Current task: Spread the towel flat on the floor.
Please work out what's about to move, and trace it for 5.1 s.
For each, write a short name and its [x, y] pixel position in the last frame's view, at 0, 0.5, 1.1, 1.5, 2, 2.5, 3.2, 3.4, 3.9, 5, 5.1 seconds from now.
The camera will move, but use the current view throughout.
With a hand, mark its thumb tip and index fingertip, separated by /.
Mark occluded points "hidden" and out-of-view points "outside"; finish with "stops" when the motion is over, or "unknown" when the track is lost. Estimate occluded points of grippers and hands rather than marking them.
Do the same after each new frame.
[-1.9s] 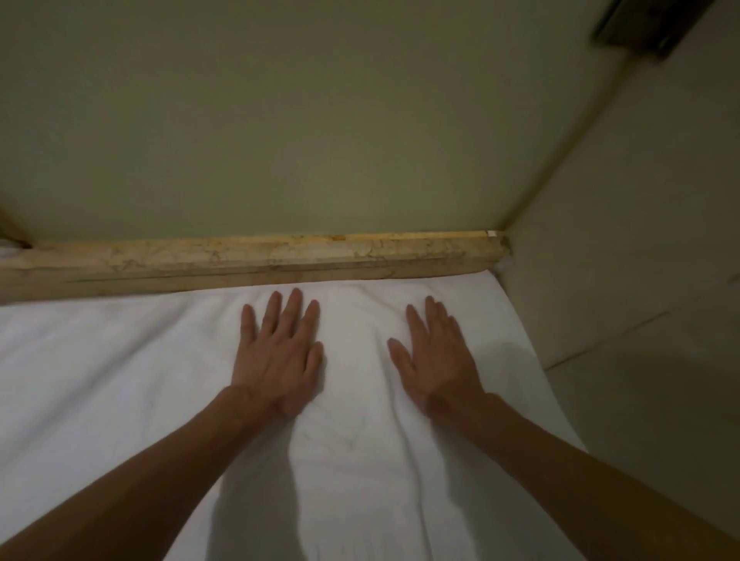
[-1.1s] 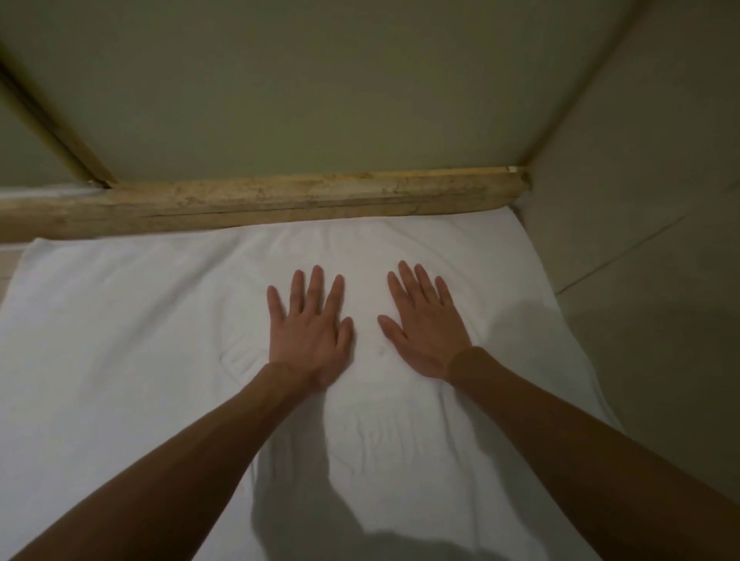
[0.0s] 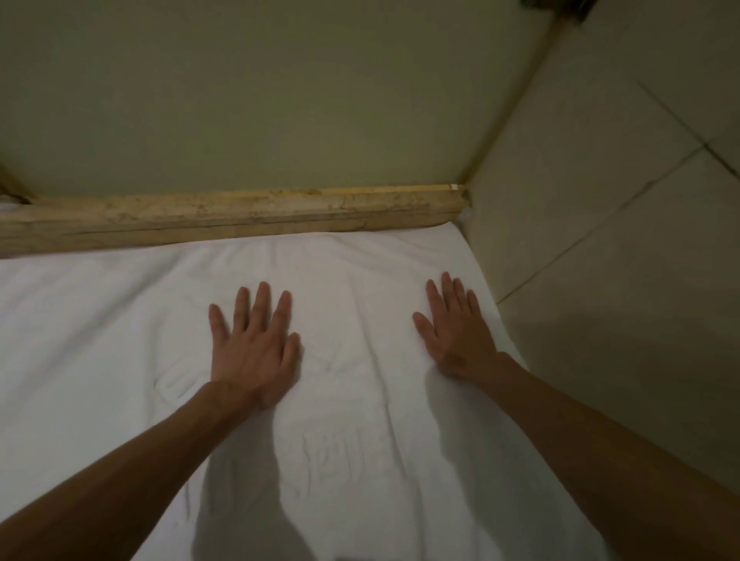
white towel: [254, 403] [244, 410] [252, 405] [253, 403] [253, 404] [245, 408] [245, 410] [244, 410] [250, 414] [271, 403] [275, 400]
left hand: [297, 331]/[284, 287] [310, 411]/[299, 357] [307, 427]/[298, 369] [306, 426]/[297, 370] [299, 428]/[290, 373] [291, 430]/[285, 374] [305, 397]/[290, 335] [293, 387]/[276, 328] [289, 391]/[274, 331] [316, 294]/[299, 251] [319, 289]/[306, 248]
right hand: [418, 314]/[433, 279] [332, 408]/[341, 354] [393, 391]/[403, 343] [444, 371]/[455, 330] [454, 382]/[473, 343] [449, 389]/[471, 346] [444, 380]/[466, 336] [441, 377]/[462, 334] [439, 377]/[458, 334] [314, 291]/[321, 251] [317, 287]/[324, 247]

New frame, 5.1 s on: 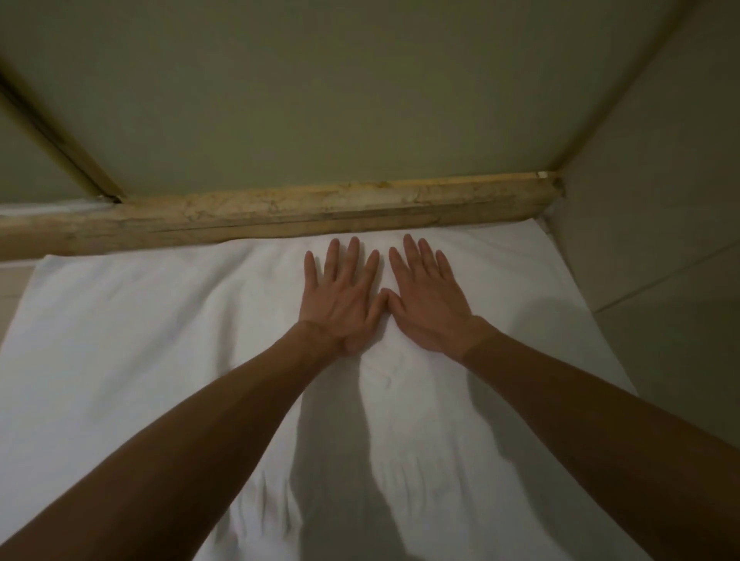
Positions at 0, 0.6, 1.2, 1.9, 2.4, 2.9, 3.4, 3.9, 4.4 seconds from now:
white towel: [345, 405] [351, 397] [324, 399] [315, 405] [319, 417] [318, 417] [315, 430] stops
left hand: [391, 290]/[376, 246] [307, 280]/[289, 241] [146, 285]/[123, 252] [220, 307]/[192, 263] [244, 397]/[228, 343] [146, 420]/[119, 367] [331, 539]/[314, 460] outside/[68, 515] outside/[86, 539]
right hand: [387, 287]/[394, 244] [385, 285]/[393, 246] [383, 285]/[391, 246] [362, 315]/[369, 270] [344, 409]/[351, 353] [341, 419]/[351, 359] [333, 543]/[338, 457] [337, 536]/[345, 458] [335, 535]/[345, 457]

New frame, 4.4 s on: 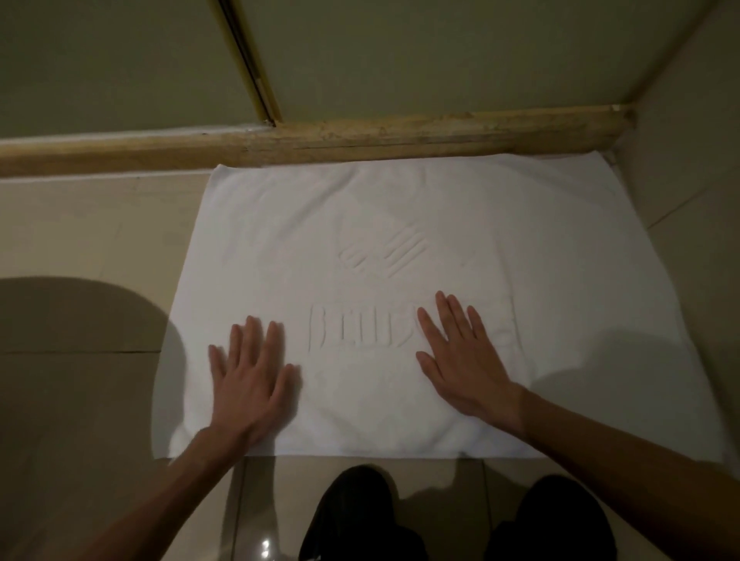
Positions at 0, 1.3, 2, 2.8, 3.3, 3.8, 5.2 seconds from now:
white towel: [409, 281] [407, 284] [404, 285] [406, 281] [441, 285] [446, 270] [489, 239]
left hand: [292, 362]/[275, 320] [481, 374]/[476, 329] [480, 376]/[475, 331] [519, 405]/[518, 353] [566, 421]/[568, 377] [616, 304]/[624, 267] [621, 200]/[614, 160]
right hand: [421, 347]/[427, 309] [498, 382]/[510, 337] [611, 386]/[633, 344] [639, 388]/[671, 356] [640, 442]/[692, 419] [620, 353]/[646, 317] [585, 251]/[615, 232]

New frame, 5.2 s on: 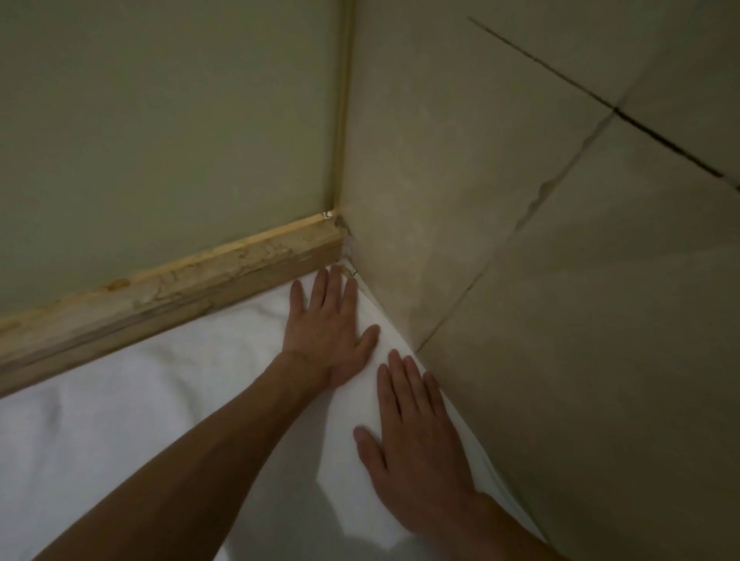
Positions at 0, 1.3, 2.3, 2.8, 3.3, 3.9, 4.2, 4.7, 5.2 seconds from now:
white towel: [220, 474] outside outside outside outside outside outside outside outside
left hand: [376, 323]/[350, 271] outside outside outside outside unknown
right hand: [360, 427]/[387, 370] [119, 510]/[142, 411] outside outside outside outside outside outside outside

